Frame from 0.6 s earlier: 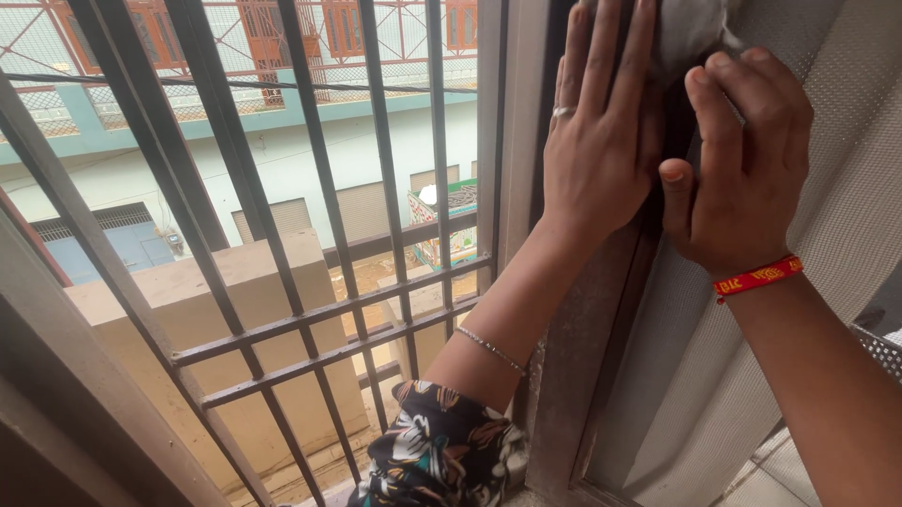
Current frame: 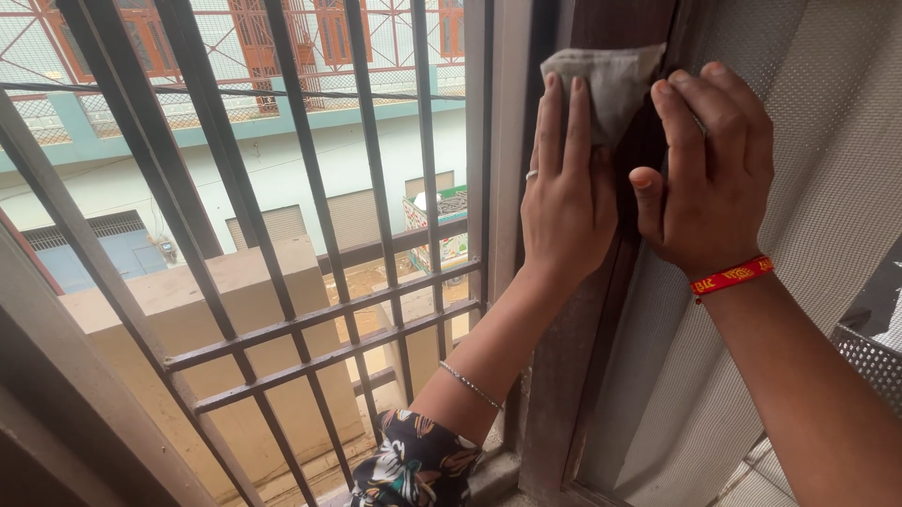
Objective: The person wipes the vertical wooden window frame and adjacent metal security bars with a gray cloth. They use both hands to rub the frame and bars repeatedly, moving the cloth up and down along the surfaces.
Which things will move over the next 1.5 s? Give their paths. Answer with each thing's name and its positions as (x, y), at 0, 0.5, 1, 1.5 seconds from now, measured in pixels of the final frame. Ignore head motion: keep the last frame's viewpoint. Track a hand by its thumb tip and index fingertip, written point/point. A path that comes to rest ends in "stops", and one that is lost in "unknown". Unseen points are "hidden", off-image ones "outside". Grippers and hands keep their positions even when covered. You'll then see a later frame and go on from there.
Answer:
gray cloth: (603, 87) (557, 201) (607, 194) (622, 83)
left hand: (599, 155)/(573, 90) (557, 240)/(534, 193) (604, 256)/(634, 216) (617, 155)/(614, 88)

